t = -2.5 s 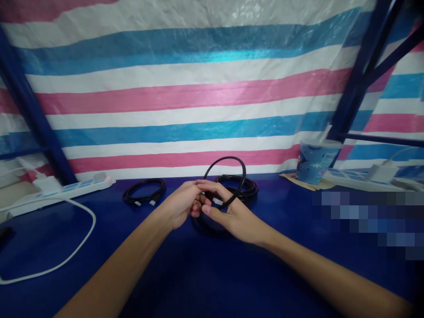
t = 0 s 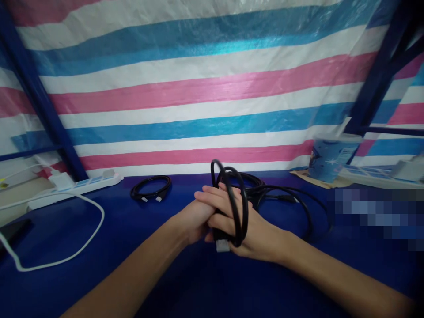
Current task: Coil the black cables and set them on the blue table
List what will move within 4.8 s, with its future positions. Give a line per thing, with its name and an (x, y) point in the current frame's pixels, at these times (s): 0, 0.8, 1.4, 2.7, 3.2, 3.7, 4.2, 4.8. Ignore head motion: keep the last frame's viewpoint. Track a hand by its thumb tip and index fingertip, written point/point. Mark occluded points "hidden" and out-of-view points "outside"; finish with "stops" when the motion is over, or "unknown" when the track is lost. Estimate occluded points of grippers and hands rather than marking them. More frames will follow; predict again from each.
black HDMI cable: (231, 203) (232, 209) (243, 219) (214, 192) (224, 190) (229, 217) (223, 203) (222, 209)
left hand: (230, 190)/(242, 198) (226, 187)/(223, 182) (259, 206)/(252, 195) (205, 173)/(210, 171) (219, 178)/(220, 175) (222, 198)/(233, 182) (206, 176)/(209, 176) (204, 182)/(207, 160)
right hand: (212, 235)/(207, 233) (230, 210)/(252, 219) (233, 182)/(223, 194) (208, 248)/(200, 229) (221, 210)/(227, 221) (219, 209)/(241, 216) (220, 193)/(240, 212) (212, 213)/(225, 223)

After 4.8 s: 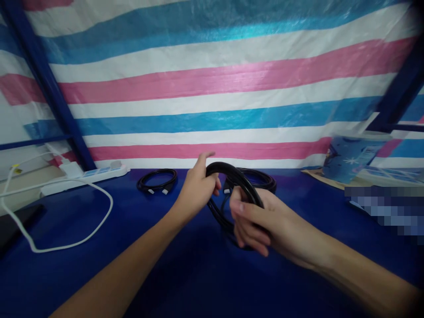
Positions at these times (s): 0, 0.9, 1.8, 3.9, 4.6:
black HDMI cable: (235, 203) (229, 177) (245, 200) (223, 181) (254, 178)
black HDMI cable: (158, 181) (158, 181) (158, 181) hidden (236, 198)
right hand: (229, 206)/(241, 218) (229, 216)/(223, 208) (243, 186)/(243, 188) (223, 193)/(217, 190) (243, 177)/(230, 170)

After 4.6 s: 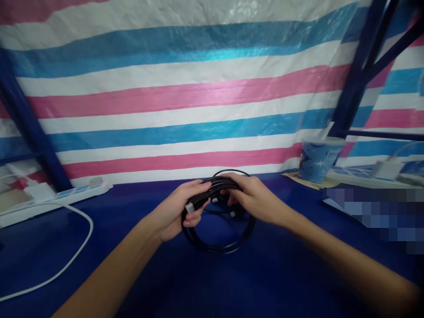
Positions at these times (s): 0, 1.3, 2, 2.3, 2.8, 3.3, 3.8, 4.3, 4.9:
black HDMI cable: (217, 215) (197, 210) (206, 202) hidden (209, 231) (214, 242) (218, 214) (191, 229) (203, 237)
left hand: (211, 183)/(207, 197) (190, 175)/(186, 191) (208, 192)/(211, 204) (205, 188)/(209, 164) (208, 194)/(213, 184) (211, 180)/(214, 171) (207, 182)/(212, 178) (216, 201)/(227, 210) (208, 188)/(209, 182)
right hand: (227, 189)/(214, 182) (218, 182)/(211, 187) (197, 219)/(188, 212) (217, 189)/(226, 217) (195, 251)/(199, 275) unknown

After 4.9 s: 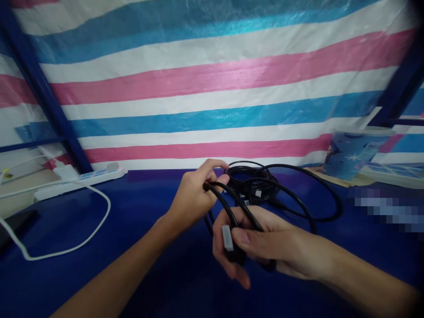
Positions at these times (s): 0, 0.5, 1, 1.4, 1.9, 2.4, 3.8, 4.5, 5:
black HDMI cable: (242, 219) (207, 210) (257, 182) (249, 217) (236, 227) (235, 211) hidden (264, 93) (206, 31)
left hand: (224, 175)/(225, 169) (212, 181)/(216, 182) (219, 172)/(205, 136) (227, 187)/(236, 181) (240, 191)/(252, 172) (229, 180)/(234, 181) (267, 133)/(303, 68) (237, 85)/(225, 76) (194, 90)/(190, 80)
right hand: (229, 233)/(222, 255) (204, 298)/(189, 247) (245, 170)/(242, 190) (224, 253)/(244, 276) (203, 251)/(217, 300) (223, 252)/(214, 251) (271, 125)/(298, 108) (246, 79)/(252, 74) (210, 54)/(221, 57)

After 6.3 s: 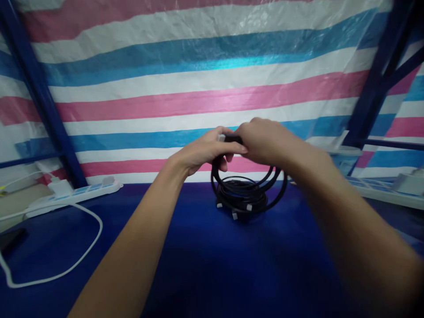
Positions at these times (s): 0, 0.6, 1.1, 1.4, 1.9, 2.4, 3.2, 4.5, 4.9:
black HDMI cable: (248, 173) (250, 174) (241, 171) (242, 186) (243, 189) (243, 189) (243, 189) (243, 189) (240, 191)
left hand: (246, 146)/(242, 137) (240, 142)/(233, 142) (228, 171)/(226, 166) (228, 185)/(229, 177) (221, 184)/(217, 174) (234, 218)/(235, 180) (247, 236)/(260, 224) (236, 208)/(245, 204) (218, 198)/(221, 194)
right hand: (238, 147)/(245, 148) (238, 151)/(240, 154) (242, 164)/(240, 166) (240, 181)/(243, 183) (250, 171)/(245, 173) (218, 196)/(211, 180) (215, 241)/(196, 223) (215, 220)/(201, 212) (248, 193)/(248, 196)

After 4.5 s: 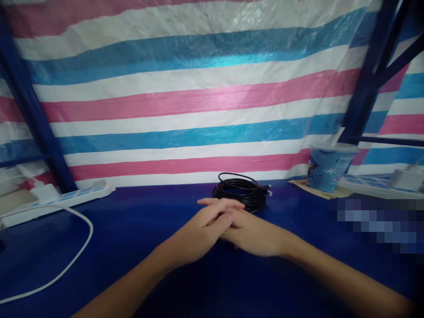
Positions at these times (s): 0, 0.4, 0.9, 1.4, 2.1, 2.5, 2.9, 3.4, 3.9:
black HDMI cable: (240, 189) (238, 191) (230, 181) (192, 179) (216, 209) (212, 197) (211, 212) (188, 198) (204, 193)
left hand: (234, 209)/(244, 205) (215, 198)/(218, 194) (205, 181)/(207, 181) (172, 170)/(179, 172) (222, 205)/(226, 191) (202, 178)/(208, 171) (206, 194)/(209, 190) (184, 186)/(189, 181) (198, 192)/(200, 188)
right hand: (211, 223)/(197, 215) (246, 192)/(247, 195) (216, 204)/(214, 209) (218, 231)/(193, 207) (209, 202)/(221, 222) (216, 194)/(220, 177) (216, 203)/(210, 201) (199, 269)/(181, 221) (209, 203)/(201, 217)

